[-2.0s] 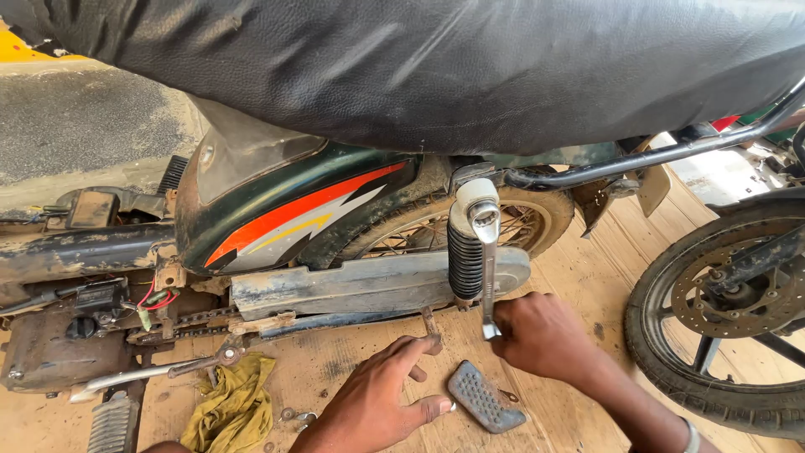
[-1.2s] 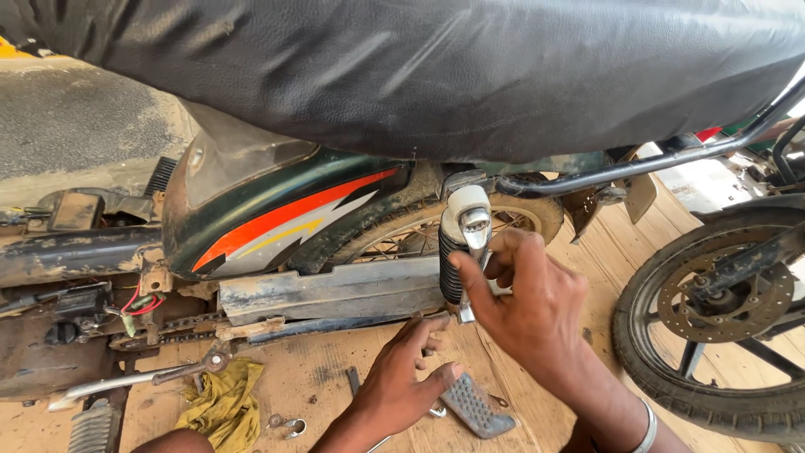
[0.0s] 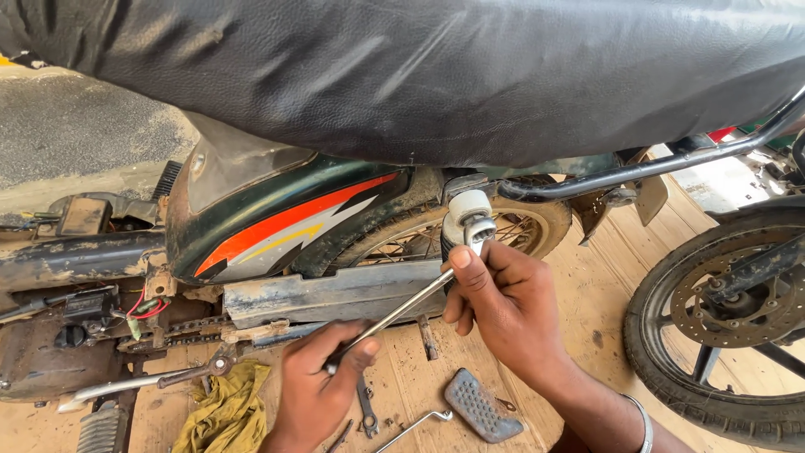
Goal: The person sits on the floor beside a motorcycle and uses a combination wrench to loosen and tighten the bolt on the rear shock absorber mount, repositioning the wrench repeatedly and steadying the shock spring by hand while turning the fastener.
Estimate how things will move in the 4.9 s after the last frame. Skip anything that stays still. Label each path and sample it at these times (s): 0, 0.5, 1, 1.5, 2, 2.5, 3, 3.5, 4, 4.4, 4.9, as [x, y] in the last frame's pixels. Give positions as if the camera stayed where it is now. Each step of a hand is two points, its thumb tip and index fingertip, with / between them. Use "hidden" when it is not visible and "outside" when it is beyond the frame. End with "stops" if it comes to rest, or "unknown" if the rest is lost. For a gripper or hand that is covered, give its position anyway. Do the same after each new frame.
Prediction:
long chrome offset ring wrench: [402, 310] [387, 302] [391, 300] [386, 312] [316, 293] [405, 306] [393, 314] [355, 279] [375, 318] [348, 304] [328, 283]
left hand: [373, 344]/[370, 333] [335, 334]/[336, 319] [331, 336]/[323, 318] [334, 347]/[321, 330] [258, 339]/[235, 309] [362, 367]/[336, 363] [330, 368]/[305, 375] [291, 298]/[282, 275] [312, 348]/[309, 337] [269, 363]/[252, 337] [234, 318]/[221, 299]
right hand: [461, 254]/[457, 287] [464, 252]/[454, 295] [474, 242]/[453, 295] [480, 248]/[426, 282] [480, 257]/[435, 280] [465, 269]/[430, 266] [488, 277]/[434, 285] [490, 251]/[428, 248] [471, 302]/[427, 299] [477, 263]/[424, 262] [482, 253]/[424, 244]

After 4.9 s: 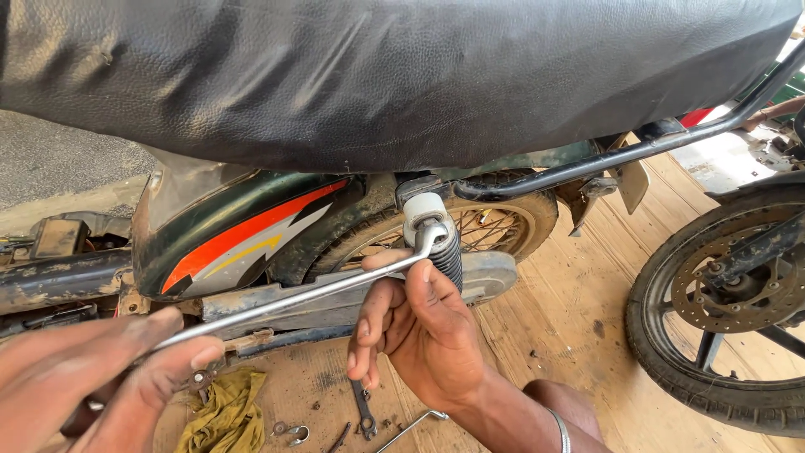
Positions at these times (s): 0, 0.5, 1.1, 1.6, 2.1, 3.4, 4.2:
long chrome offset ring wrench: [262, 310] [268, 318] [260, 297] [284, 306] [326, 328] [375, 319] [314, 330]
right hand: [430, 265]/[369, 259] [445, 248]/[390, 303] [435, 253]/[380, 304] [432, 264]/[371, 266] [437, 268]/[376, 282] [425, 274]/[397, 290] [418, 277]/[356, 296]

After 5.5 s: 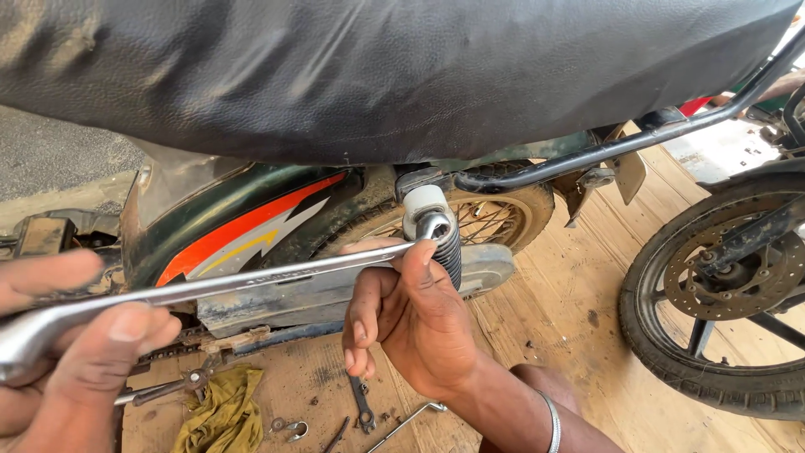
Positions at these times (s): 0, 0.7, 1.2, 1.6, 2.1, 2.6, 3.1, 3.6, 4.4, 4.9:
long chrome offset ring wrench: [239, 282] [223, 283] [200, 264] [250, 281] [190, 271] [168, 256] [265, 324] [226, 302] [178, 251] [158, 140]
right hand: [434, 243]/[349, 253] [425, 253]/[375, 294] [414, 245]/[440, 206] [415, 236]/[428, 201] [401, 235]/[424, 204] [393, 231]/[415, 203] [400, 231]/[417, 207] [405, 234]/[422, 210] [398, 236]/[417, 205] [387, 233]/[416, 199]

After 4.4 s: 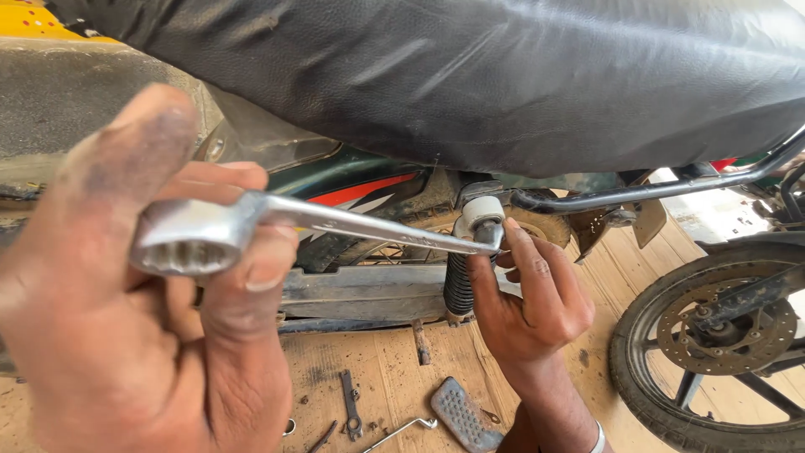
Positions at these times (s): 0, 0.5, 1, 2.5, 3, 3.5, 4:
long chrome offset ring wrench: [333, 221] [360, 126] [367, 163] [339, 197] [346, 288] [312, 244] [341, 200]
left hand: [255, 332]/[147, 239] [304, 332]/[233, 261] [275, 176]/[194, 89] [292, 196]/[177, 72] [253, 320]/[258, 307] [188, 266]/[178, 222] [307, 227]/[220, 123]

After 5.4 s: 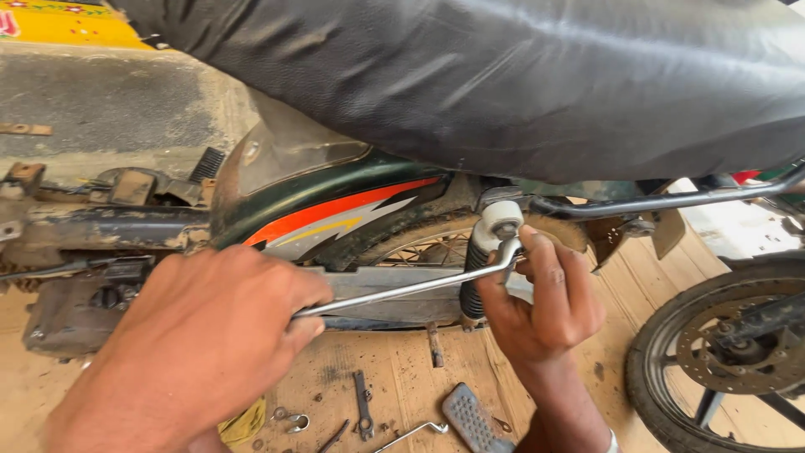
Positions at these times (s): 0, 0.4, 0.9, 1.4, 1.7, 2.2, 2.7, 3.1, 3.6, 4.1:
long chrome offset ring wrench: [384, 296] [373, 239] [409, 186] [391, 171] [405, 152] [381, 172] [387, 282] [462, 335] [414, 301] [378, 283]
left hand: [302, 331]/[295, 323] [353, 261]/[323, 204] [406, 203]/[297, 74] [355, 185]/[278, 91] [370, 184]/[302, 77] [333, 170]/[273, 80] [314, 309]/[312, 287] [466, 362]/[435, 360] [430, 327]/[387, 334] [396, 301]/[357, 307]
right hand: [509, 248]/[529, 225] [508, 251]/[536, 226] [503, 249]/[539, 224] [501, 249]/[536, 220] [496, 249]/[531, 219] [502, 243]/[537, 217] [517, 244]/[530, 219] [524, 249]/[535, 237] [511, 255]/[530, 242] [504, 240]/[531, 235]

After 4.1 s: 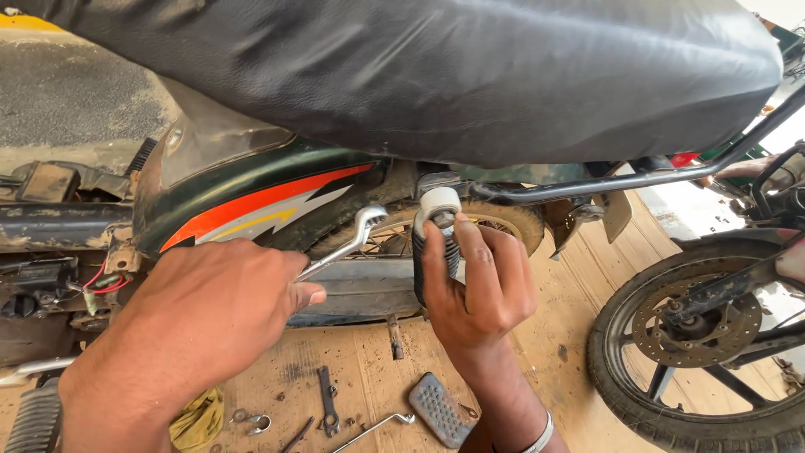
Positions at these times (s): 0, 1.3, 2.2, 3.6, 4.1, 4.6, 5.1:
long chrome offset ring wrench: [296, 278] [346, 292] [272, 274] [363, 299] [262, 277] [297, 272] [335, 281]
left hand: [316, 297]/[273, 306] [371, 310]/[327, 317] [387, 280]/[377, 258] [407, 293]/[394, 283] [368, 272]/[368, 254] [378, 261]/[374, 269] [392, 272]/[387, 280]
right hand: [431, 223]/[458, 216] [443, 239]/[465, 214] [440, 240]/[459, 215] [439, 238]/[451, 218] [432, 234]/[448, 208] [432, 232]/[443, 206] [429, 238]/[437, 205]

